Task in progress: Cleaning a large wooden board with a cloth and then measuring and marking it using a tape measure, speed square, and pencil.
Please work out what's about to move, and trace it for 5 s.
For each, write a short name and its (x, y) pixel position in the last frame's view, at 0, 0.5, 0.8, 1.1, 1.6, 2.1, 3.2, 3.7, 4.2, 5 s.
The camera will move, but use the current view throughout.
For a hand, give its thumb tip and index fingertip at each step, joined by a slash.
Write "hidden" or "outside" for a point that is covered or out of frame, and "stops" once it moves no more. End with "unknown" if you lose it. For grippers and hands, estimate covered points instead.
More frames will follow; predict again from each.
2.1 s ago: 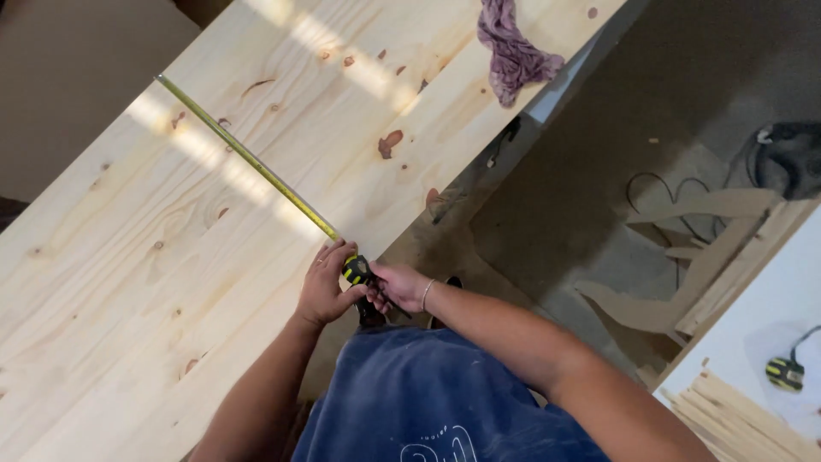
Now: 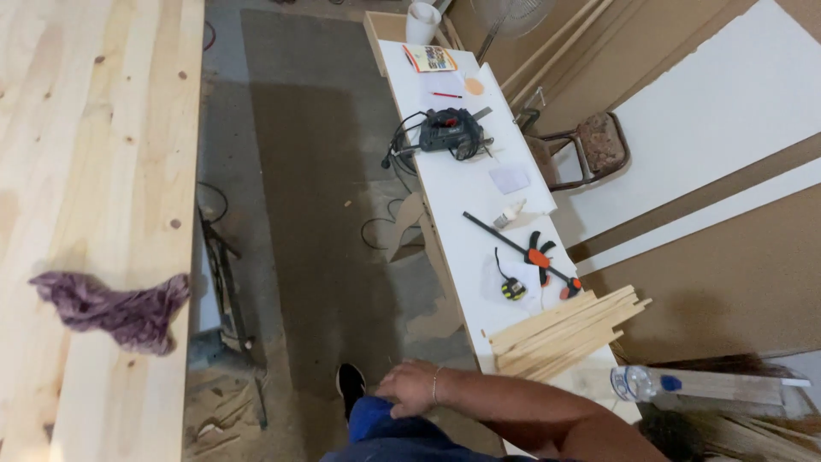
metal try square: (480, 114) (480, 114) (480, 114) (480, 114) (476, 128) (468, 90) (208, 93) (105, 119) (108, 263) outside
red pencil: (446, 95) (446, 95) (446, 95) (446, 95) (446, 95) (446, 95) hidden hidden (223, 142) (123, 351)
right hand: (393, 415)/(375, 396) (401, 180)/(401, 171) (421, 107)/(426, 105) (422, 113)/(432, 116) (438, 106)/(447, 111) (448, 76)/(457, 83) unknown

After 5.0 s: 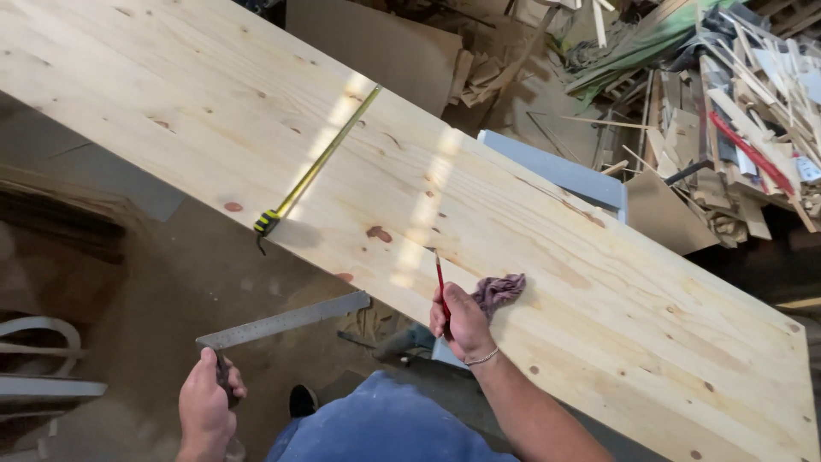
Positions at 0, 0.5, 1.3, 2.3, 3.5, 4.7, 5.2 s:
yellow and black tape measure: (267, 223) (267, 223) (263, 217) (273, 236) (351, 242) (340, 213) hidden
metal try square: (263, 329) (196, 151) (323, 61) (351, 70) (353, 80) (344, 75) hidden
red pencil: (441, 289) (378, 263) (297, 270) (286, 306) (373, 334) hidden hidden
left hand: (204, 350)/(229, 369) (131, 173)/(140, 176) (309, 54)/(302, 57) (361, 61)/(368, 63) (367, 80)/(364, 73) (252, 114)/(263, 101) (46, 265)/(40, 265)
right hand: (447, 285)/(435, 301) (359, 258)/(353, 257) (267, 214)/(294, 209) (264, 221)/(278, 237) (351, 241)/(359, 256) (305, 206)/(319, 196) unknown

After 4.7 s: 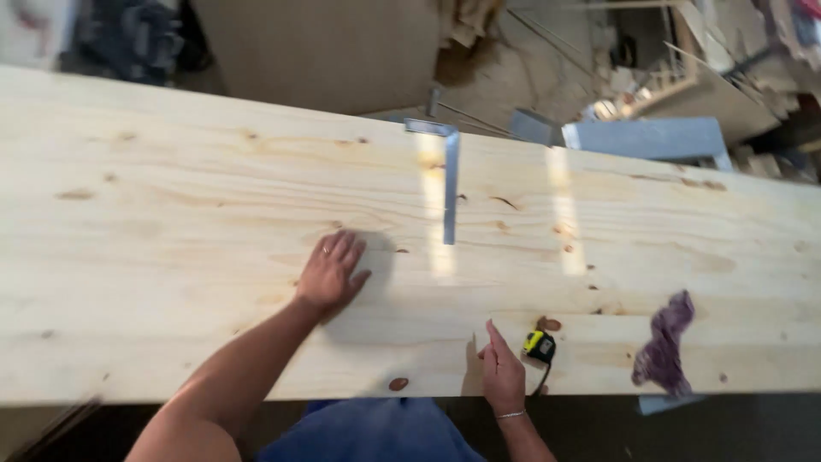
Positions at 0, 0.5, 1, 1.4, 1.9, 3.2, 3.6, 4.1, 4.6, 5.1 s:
left hand: (369, 271)/(362, 240) outside outside outside outside outside outside outside outside outside

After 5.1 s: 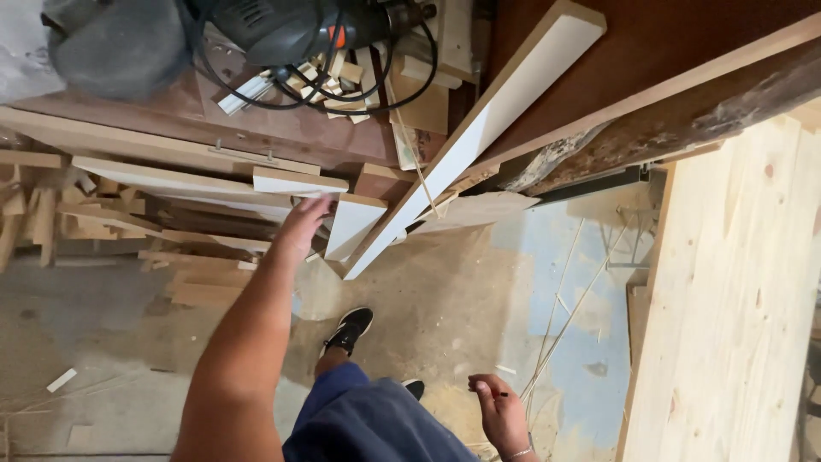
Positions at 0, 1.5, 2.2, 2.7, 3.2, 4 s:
red pencil: (495, 393) (495, 402) (502, 417) (506, 436) outside outside
long white board: (351, 225) (348, 222) (332, 260) (510, 411) outside outside
left hand: (326, 195)/(327, 199) (339, 218)/(322, 202) (326, 259)/(312, 246) (513, 404)/(497, 384) outside outside
right hand: (480, 380)/(470, 381) (479, 389)/(469, 390) (491, 405)/(479, 404) (504, 432)/(497, 439) outside outside

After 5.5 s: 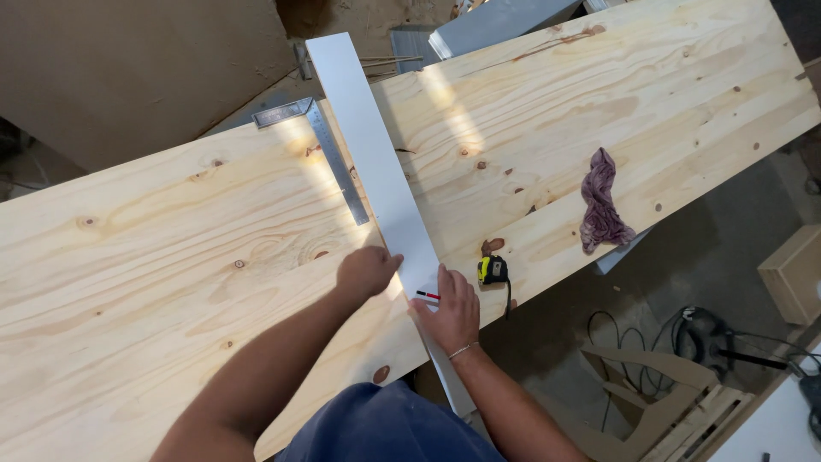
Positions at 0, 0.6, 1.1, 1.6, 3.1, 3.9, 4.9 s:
metal try square: (327, 144) (325, 145) (318, 150) (321, 154) (325, 160) stops
red pencil: (431, 296) (423, 294) (420, 298) (414, 299) (416, 292) (400, 263) (396, 255)
left hand: (398, 253)/(385, 268) (298, 110)/(289, 100) (292, 110)/(284, 100) (293, 109)/(287, 103) (302, 123)/(283, 111) (305, 124)/(284, 118) (273, 130)/(275, 150)
right hand: (415, 298)/(440, 266) (406, 307)/(430, 270) (402, 311)/(427, 272) (396, 313)/(420, 274) (394, 310)/(419, 275) (387, 283)/(402, 238) (387, 270)/(396, 236)

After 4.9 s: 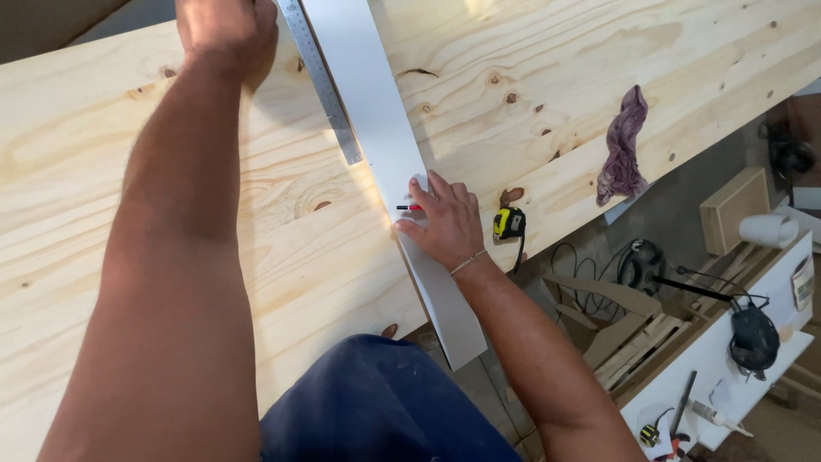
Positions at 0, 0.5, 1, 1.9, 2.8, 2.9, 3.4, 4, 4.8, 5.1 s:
metal try square: (317, 74) (240, 177) (228, 202) stops
red pencil: (412, 208) (410, 204) (403, 201) (326, 315) (266, 15) (267, 15) (279, 48) (387, 278) (486, 394) (425, 372)
long white board: (391, 154) (391, 155) (391, 167) (386, 149) (379, 146) (379, 146) (379, 149) (393, 171) (391, 168) (393, 156)
left hand: (243, 22)/(248, 54) (193, 144)/(187, 115) (366, 232)/(373, 210) (380, 196)/(397, 183) (398, 218)/(399, 194) (398, 217)/(398, 192) (408, 222)/(394, 197) (409, 226)/(403, 196) (389, 240)/(394, 208) (387, 215)/(388, 181)
right hand: (401, 226)/(412, 185) (402, 218)/(411, 184) (409, 208)/(403, 185) (326, 301)/(330, 313) (244, 38)/(258, 3) (245, 37)/(260, 2) (258, 67)/(274, 42) (369, 298)/(383, 275) (480, 385)/(474, 390) (412, 367)/(415, 357)

